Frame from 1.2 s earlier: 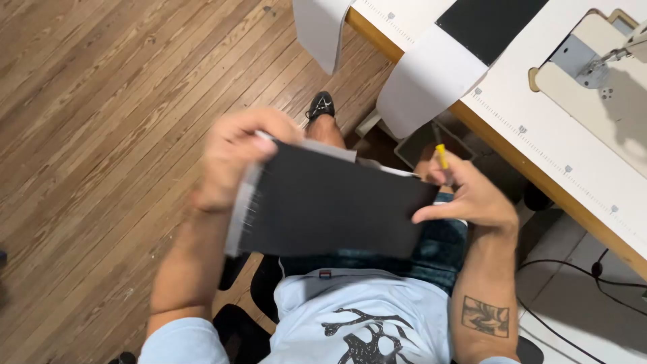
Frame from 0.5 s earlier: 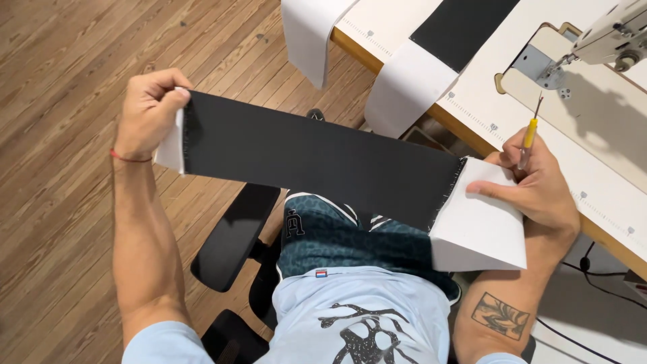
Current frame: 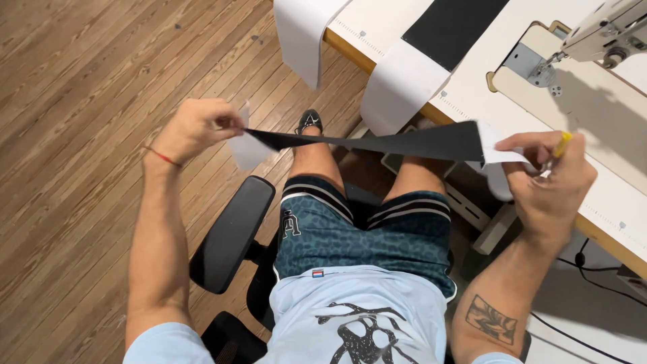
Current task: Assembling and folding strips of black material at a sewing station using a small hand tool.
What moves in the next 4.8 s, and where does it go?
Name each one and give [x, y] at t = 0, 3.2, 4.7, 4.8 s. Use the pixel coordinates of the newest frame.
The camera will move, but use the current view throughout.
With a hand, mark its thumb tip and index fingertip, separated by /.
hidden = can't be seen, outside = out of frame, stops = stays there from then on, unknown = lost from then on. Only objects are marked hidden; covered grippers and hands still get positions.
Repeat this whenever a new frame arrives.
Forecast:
yellow-handled seam ripper: [561, 146] hidden outside outside
black strip with white ends: [379, 145] [492, 3] outside outside
black strip with white ends: [304, 28] [304, 28] outside outside
left hand: [243, 133]/[243, 130] [449, 75]/[446, 71] outside outside
right hand: [522, 151]/[534, 157] outside outside outside

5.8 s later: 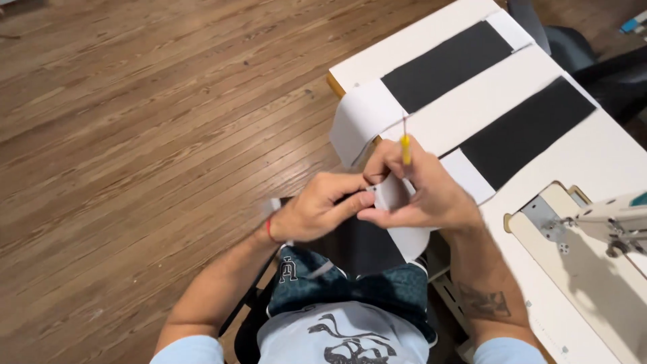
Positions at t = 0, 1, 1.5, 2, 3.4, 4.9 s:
yellow-handled seam ripper: [406, 151] [467, 258] [501, 286] [478, 273] [418, 326] [397, 296]
black strip with white ends: [354, 246] [390, 313] [400, 324] [402, 333] [393, 331] [366, 330]
left hand: [371, 196]/[371, 205] [410, 279]/[403, 283] [418, 295]/[409, 294] [413, 302]/[408, 306] [405, 294]/[402, 293] [378, 281]/[380, 277]
right hand: [361, 215]/[396, 178] [424, 268]/[446, 276] [419, 292]/[467, 301] [414, 295]/[453, 293] [415, 328]/[416, 342] [398, 303]/[400, 326]

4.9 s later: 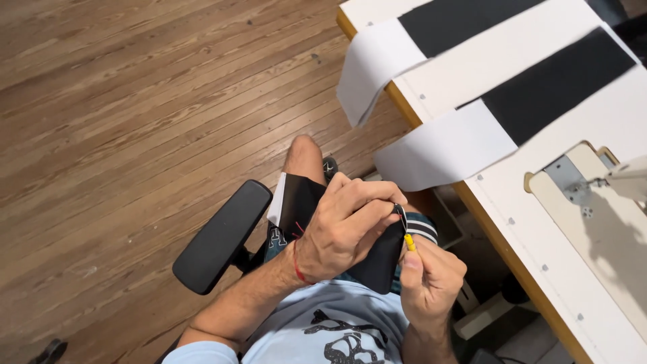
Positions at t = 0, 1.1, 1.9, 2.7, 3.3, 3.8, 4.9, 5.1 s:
yellow-handled seam ripper: [409, 243] [364, 218] [368, 213] [438, 189] [423, 185] [388, 246] [456, 211] [459, 191]
black strip with white ends: [377, 263] [328, 267] [327, 264] [346, 257] [358, 269] [359, 268] [366, 268] [366, 269]
left hand: [392, 214]/[392, 215] [339, 201]/[339, 203] [342, 201]/[344, 201] [361, 212]/[355, 216] [370, 226]/[367, 234] [359, 223]/[363, 221] [376, 227]/[374, 221] [374, 230]/[377, 228]
right hand: [411, 249]/[410, 277] [363, 230]/[369, 248] [372, 222]/[378, 252] [369, 206]/[410, 212] [380, 215]/[404, 219] [399, 251]/[414, 282] [386, 220]/[426, 235] [390, 218]/[428, 221]

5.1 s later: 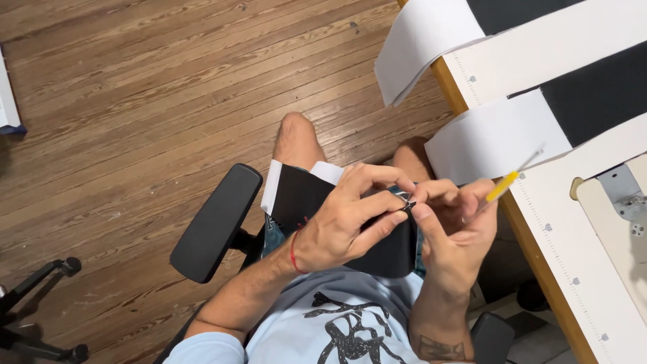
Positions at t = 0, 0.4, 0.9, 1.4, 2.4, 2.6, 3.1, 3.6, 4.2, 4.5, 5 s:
yellow-handled seam ripper: [502, 186] [462, 168] [422, 244] [414, 239] [429, 210] [483, 212] [477, 164] [463, 171] [409, 229] [406, 226] [400, 214]
black strip with white ends: [386, 254] [381, 259] [384, 244] [378, 240] [379, 241] [383, 248] [379, 246] [378, 251] [371, 238] [368, 239] [365, 237]
left hand: [402, 215]/[405, 214] [398, 212]/[395, 222] [383, 205]/[388, 203] [380, 204]/[382, 204] [388, 200]/[387, 203] [398, 201]/[397, 199] [401, 209]/[395, 205] [398, 217]/[388, 219] [380, 197]/[374, 195] [380, 198]/[374, 196] [379, 193]/[379, 189]
right hand: [420, 205]/[461, 213] [407, 200]/[440, 200] [428, 258]/[428, 270] [412, 241]/[428, 269] [424, 221]/[414, 238] [401, 215]/[448, 231] [413, 197]/[449, 198] [402, 203]/[437, 205] [408, 232]/[426, 254] [402, 228]/[423, 251] [400, 219]/[415, 243]

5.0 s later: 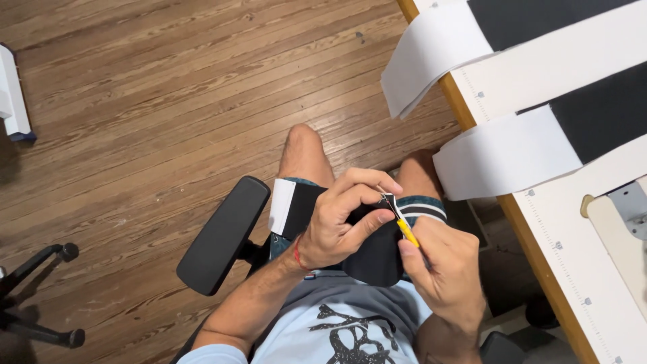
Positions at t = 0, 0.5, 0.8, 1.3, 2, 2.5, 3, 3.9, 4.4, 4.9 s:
yellow-handled seam ripper: [407, 233] [417, 231] [412, 226] [406, 217] [416, 216] [433, 215] [457, 206] [422, 238] [419, 230] [409, 222]
black strip with white ends: [373, 258] [370, 247] [372, 247] [368, 255] [296, 202] [379, 248] [384, 253] [387, 239] [386, 237] [379, 242]
left hand: [387, 213]/[387, 209] [389, 203]/[384, 200] [391, 202]/[384, 198] [391, 202]/[389, 198] [393, 194]/[387, 193] [399, 207]/[401, 199] [415, 219]/[404, 220] [397, 201]/[391, 194] [393, 202]/[394, 194] [386, 195]/[387, 190]
right hand: [408, 239]/[423, 262] [421, 240]/[418, 261] [415, 236]/[431, 260] [409, 229]/[419, 252] [424, 228]/[432, 263] [407, 213]/[414, 208] [421, 200]/[416, 207] [424, 243]/[425, 256] [421, 237]/[418, 247] [415, 234]/[411, 234]

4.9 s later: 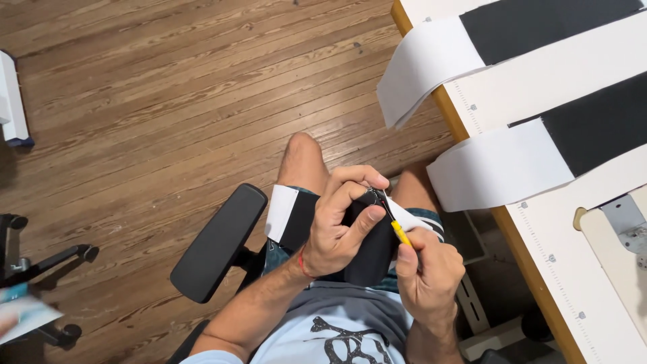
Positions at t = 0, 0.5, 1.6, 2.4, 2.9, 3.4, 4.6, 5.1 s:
yellow-handled seam ripper: [401, 235] [405, 227] [483, 216] [485, 197] [488, 128] [502, 111] [453, 139] [440, 177]
black strip with white ends: [369, 256] [366, 258] [387, 257] [407, 201] [494, 248] [472, 236] [431, 253] [430, 270]
left hand: [376, 209]/[377, 203] [381, 204]/[392, 199] [412, 242]/[399, 233] [411, 203]/[388, 220] [461, 281]/[487, 143] [455, 231]/[429, 170] [417, 258]/[404, 234] [437, 262]/[434, 213]
right hand: [406, 247]/[403, 246] [410, 241]/[404, 240] [415, 229]/[459, 233] [427, 203]/[460, 183] [453, 228]/[464, 170] [463, 217]/[497, 155] [418, 219]/[446, 172] [428, 247]/[448, 211]

